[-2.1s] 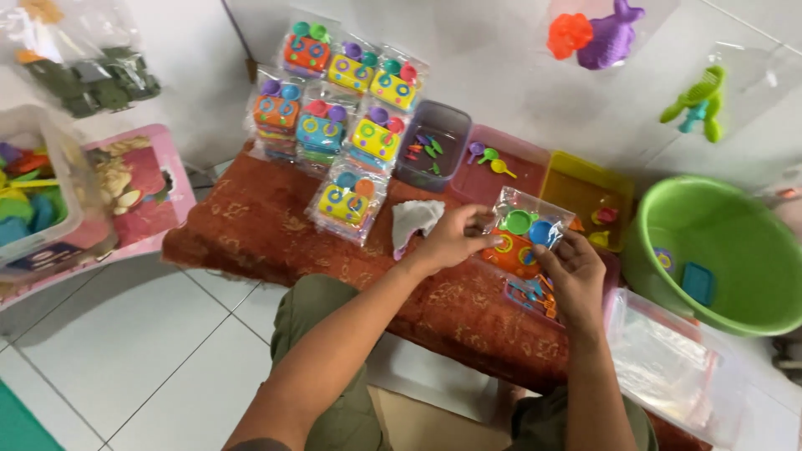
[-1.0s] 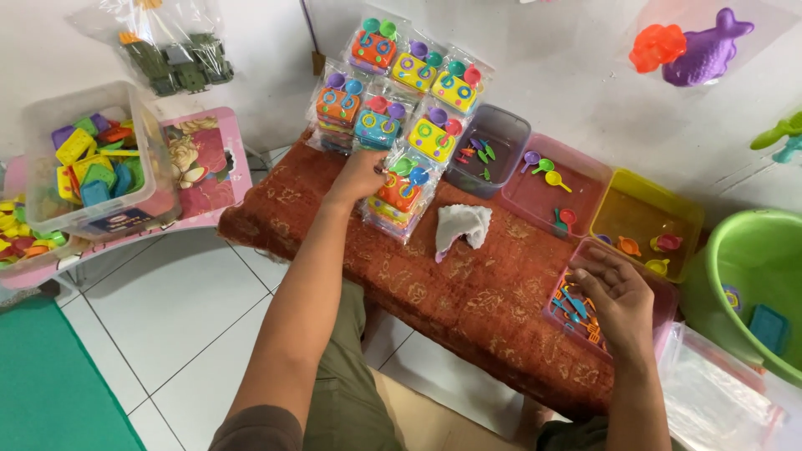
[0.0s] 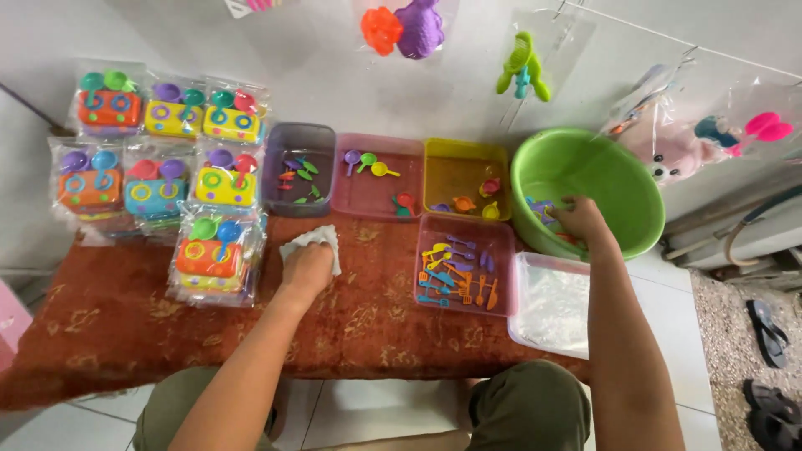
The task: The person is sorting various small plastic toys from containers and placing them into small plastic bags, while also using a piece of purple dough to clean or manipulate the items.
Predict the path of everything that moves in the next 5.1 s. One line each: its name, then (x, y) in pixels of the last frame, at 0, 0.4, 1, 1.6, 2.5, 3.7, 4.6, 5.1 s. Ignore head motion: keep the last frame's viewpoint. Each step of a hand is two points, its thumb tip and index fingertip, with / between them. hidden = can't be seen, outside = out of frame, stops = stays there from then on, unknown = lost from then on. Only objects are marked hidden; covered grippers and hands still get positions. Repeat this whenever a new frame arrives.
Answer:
purple and white cloth: (313, 244) (311, 245) (313, 243) (328, 245) (341, 233) (373, 225) (411, 242) (402, 214)
orange toy stove: hidden hidden (571, 220) (573, 222) (570, 210) (396, 221) (394, 232) (377, 224)
purple toy stove: (541, 209) (541, 209) (541, 209) (563, 178) (574, 230) stops
blue toy stove: (567, 218) (567, 218) (567, 218) (567, 200) (569, 194) (577, 201) stops
left hand: (323, 266)/(321, 256) (316, 269)/(317, 259) (314, 264)/(316, 259) (324, 261)/(316, 263) (345, 230)/(335, 237) (390, 233)/(385, 240) (405, 259)/(391, 217) (372, 223)/(386, 223)
right hand: (549, 212)/(564, 203) (529, 228)/(540, 206) (582, 193)/(582, 190) (586, 202)/(574, 194) (577, 195)/(577, 188) (391, 237)/(438, 198) (392, 240)/(400, 234) (390, 242)/(393, 215)

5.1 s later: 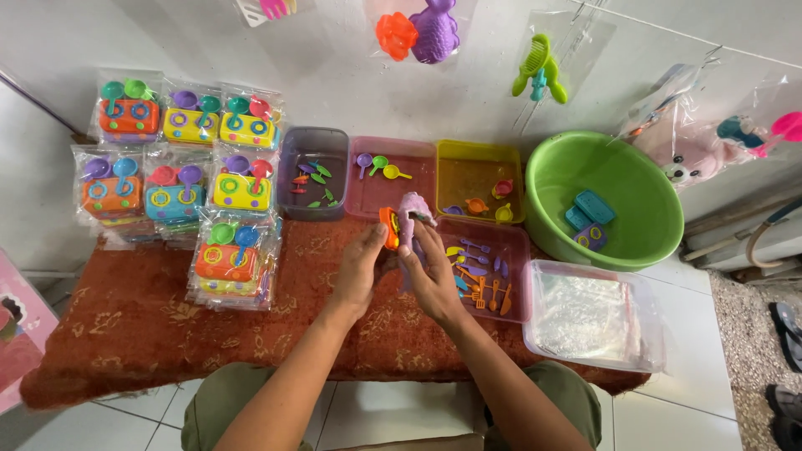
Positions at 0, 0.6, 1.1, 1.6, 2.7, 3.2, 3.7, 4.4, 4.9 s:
orange toy stove: (388, 229) (384, 227) (396, 239) (398, 254) (393, 244) (379, 243) (383, 248) (377, 240) (385, 246)
left hand: (384, 228)/(396, 228) (382, 219)/(395, 226) (391, 221)/(400, 222) (392, 229)/(401, 232) (387, 236)/(398, 216) (370, 236)/(383, 217) (378, 242)/(387, 224) (361, 231)/(377, 213) (371, 236)/(390, 226)
right hand: (401, 248)/(404, 220) (404, 256)/(404, 235) (412, 248)/(406, 225) (411, 251)/(401, 226) (416, 247)/(414, 225) (403, 252)/(386, 236) (403, 252)/(391, 230) (408, 254)/(396, 238) (411, 245)/(395, 231)

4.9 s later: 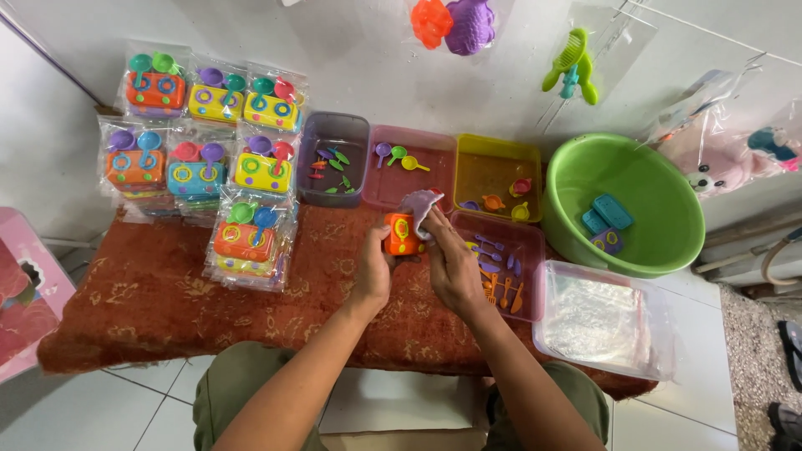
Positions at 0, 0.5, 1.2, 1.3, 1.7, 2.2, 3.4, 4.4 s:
purple and white cloth: (421, 208) (421, 209) (419, 208) (418, 207) (418, 208) (412, 215) (421, 235) (440, 234)
orange toy stove: (401, 234) (396, 228) (408, 237) (403, 235) (400, 232) (398, 221) (404, 221) (421, 233)
left hand: (389, 223)/(407, 214) (380, 217)/(397, 201) (409, 221)/(421, 212) (405, 216)/(415, 206) (397, 216)/(415, 221) (396, 208)/(412, 211) (408, 212)/(412, 216) (422, 223)/(429, 216)
right hand: (430, 235)/(414, 220) (429, 241)/(418, 224) (422, 243)/(410, 213) (418, 249)/(406, 220) (418, 247)/(403, 220) (412, 257)/(398, 227) (427, 241)/(425, 226) (440, 238)/(430, 230)

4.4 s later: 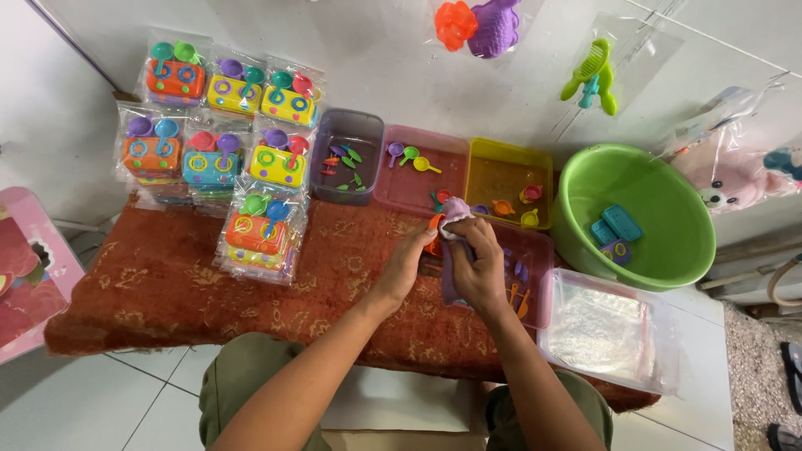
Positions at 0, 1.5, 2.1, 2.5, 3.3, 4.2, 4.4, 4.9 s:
purple and white cloth: (452, 236) (450, 227) (460, 235) (444, 255) (443, 263) (434, 264) (436, 263) (430, 254)
orange toy stove: (434, 234) (432, 230) (426, 222) (427, 224) (422, 220) (430, 226) (422, 234) (418, 232)
left hand: (436, 224)/(442, 217) (428, 221)/(435, 221) (415, 215)/(427, 220) (419, 216)/(422, 213) (406, 207)/(412, 204) (423, 217)/(437, 202) (412, 209)/(435, 207) (406, 217)/(434, 207)
right hand: (453, 239)/(443, 231) (452, 234)/(444, 221) (476, 231)/(471, 218) (446, 244)/(434, 236) (453, 242)/(454, 234) (433, 247)/(435, 240) (428, 250)/(427, 248) (417, 264)/(412, 255)

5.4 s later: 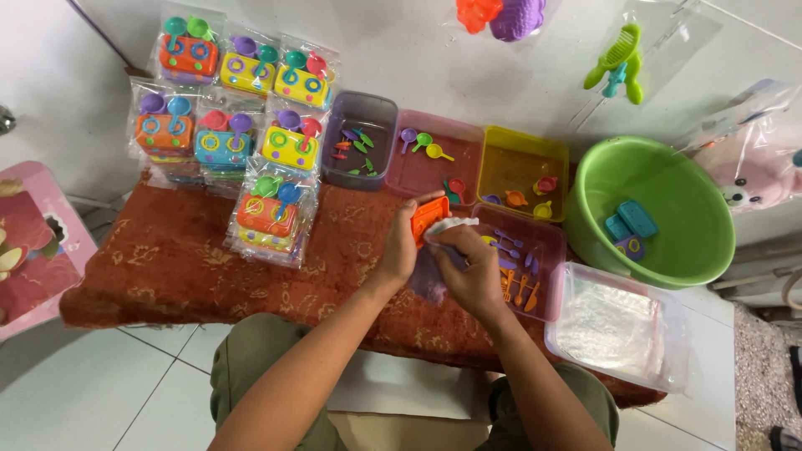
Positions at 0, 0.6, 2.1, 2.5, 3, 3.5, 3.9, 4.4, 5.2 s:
orange toy stove: (430, 218) (439, 226) (440, 226) (451, 223) (439, 227) stops
left hand: (417, 200)/(444, 189) (429, 214)/(460, 203) (434, 211)/(461, 206) (437, 223)/(461, 211) (428, 213)/(451, 203) stops
right hand: (431, 249)/(428, 240) (437, 242)/(440, 236) (441, 238)/(442, 234) (444, 238)/(445, 233) (437, 245)/(431, 243) (436, 246)/(434, 244) (442, 236)/(445, 231) (446, 231)/(449, 225) (441, 240)/(443, 232)

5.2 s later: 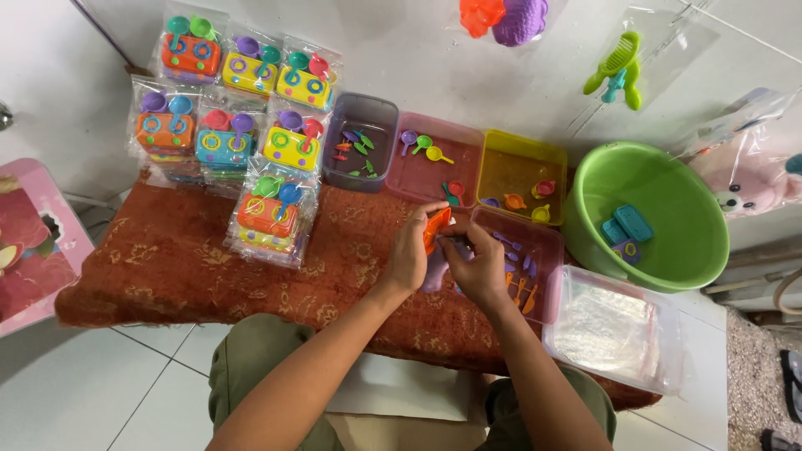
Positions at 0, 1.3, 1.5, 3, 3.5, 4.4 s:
purple and white cloth: (439, 261) (440, 245) (437, 248) (448, 217) (448, 223) (454, 224)
orange toy stove: (436, 228) (433, 224) (434, 221) (432, 245) (432, 250) (439, 236)
left hand: (426, 217)/(453, 201) (421, 215)/(446, 201) (425, 220)/(450, 205) (425, 211)/(436, 210) (426, 209)/(440, 214) (436, 202)/(435, 195)
right hand: (439, 242)/(442, 234) (437, 237)/(435, 238) (440, 235)/(440, 231) (438, 238)/(440, 236) (448, 237)/(447, 237) (465, 225)/(468, 221)

